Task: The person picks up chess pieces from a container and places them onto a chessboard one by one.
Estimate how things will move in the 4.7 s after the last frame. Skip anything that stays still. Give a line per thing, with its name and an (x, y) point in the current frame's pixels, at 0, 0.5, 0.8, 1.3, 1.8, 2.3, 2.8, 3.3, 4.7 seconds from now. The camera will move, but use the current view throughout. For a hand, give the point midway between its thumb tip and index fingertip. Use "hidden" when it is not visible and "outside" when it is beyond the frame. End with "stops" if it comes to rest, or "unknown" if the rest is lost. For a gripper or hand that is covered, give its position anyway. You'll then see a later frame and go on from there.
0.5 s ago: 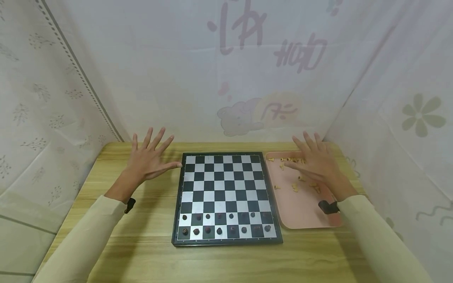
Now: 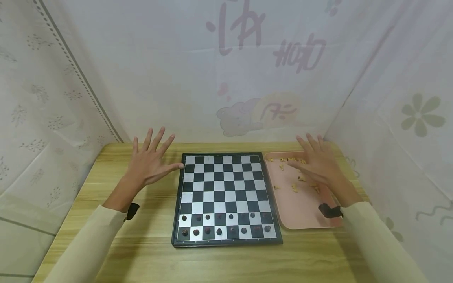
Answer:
gold chess rook: hidden (303, 169) (303, 169) (303, 169) (300, 168) (298, 166) (292, 166) (291, 166) (270, 158)
left hand: (186, 149) (179, 156) (181, 169) (186, 174) (189, 176) (190, 176) (190, 177) stops
right hand: (302, 150) (316, 151) (322, 158) (317, 166) (314, 168) (309, 170) (302, 168) (300, 169) (280, 158)

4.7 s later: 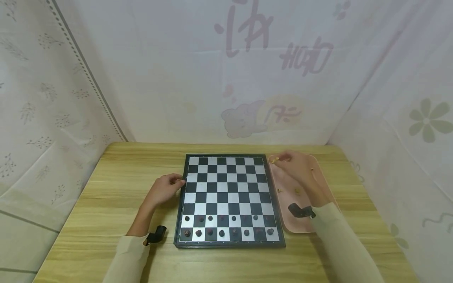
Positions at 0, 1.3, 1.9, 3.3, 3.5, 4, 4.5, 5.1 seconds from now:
gold chess rook: (274, 160) (242, 152) (227, 153) (195, 157) stops
right hand: (284, 160) (249, 153) (235, 153) (203, 159) (202, 159) (205, 160) (218, 157) (241, 154)

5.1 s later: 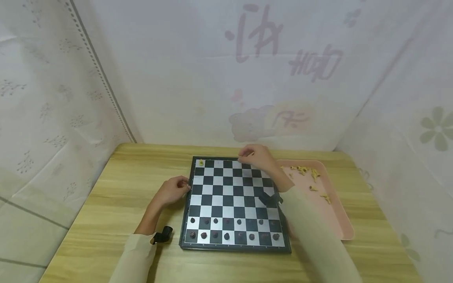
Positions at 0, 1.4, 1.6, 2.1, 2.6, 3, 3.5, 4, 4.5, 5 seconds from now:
right hand: (247, 158) (321, 170) (322, 170) (319, 171) (318, 169) (318, 171) (314, 170) (312, 171) (315, 174) (312, 185)

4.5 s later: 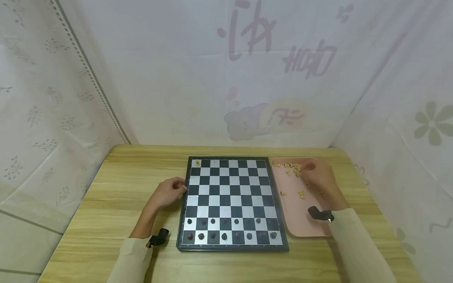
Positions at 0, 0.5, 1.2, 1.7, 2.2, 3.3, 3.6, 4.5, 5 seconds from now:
gold chess knight: (302, 194) (302, 194) (301, 194) (297, 191) (297, 190) (295, 184) (291, 178) (261, 164) (241, 159)
right hand: (312, 171) (310, 182) (310, 194) (307, 192) (307, 192) (303, 184) (299, 177) (268, 165) (249, 160)

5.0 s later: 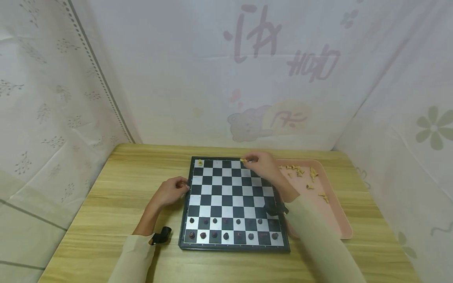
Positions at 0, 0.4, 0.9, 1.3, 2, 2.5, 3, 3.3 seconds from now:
gold chess knight: (243, 160) (234, 159) (226, 158) (220, 158) (211, 159) (209, 162) stops
right hand: (251, 161) (241, 160) (232, 159) (226, 161) (219, 161) (217, 164) (220, 163) (227, 160)

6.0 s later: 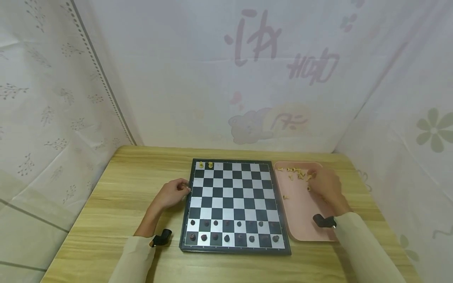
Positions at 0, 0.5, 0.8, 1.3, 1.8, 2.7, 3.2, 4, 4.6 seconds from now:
gold chess bishop: (309, 177) (306, 178) (306, 177) (303, 176) (299, 174) (278, 165) (256, 160) (230, 159) (220, 162)
right hand: (319, 175) (316, 176) (314, 176) (314, 176) (308, 173) (286, 164) (265, 160) (239, 159) (228, 162)

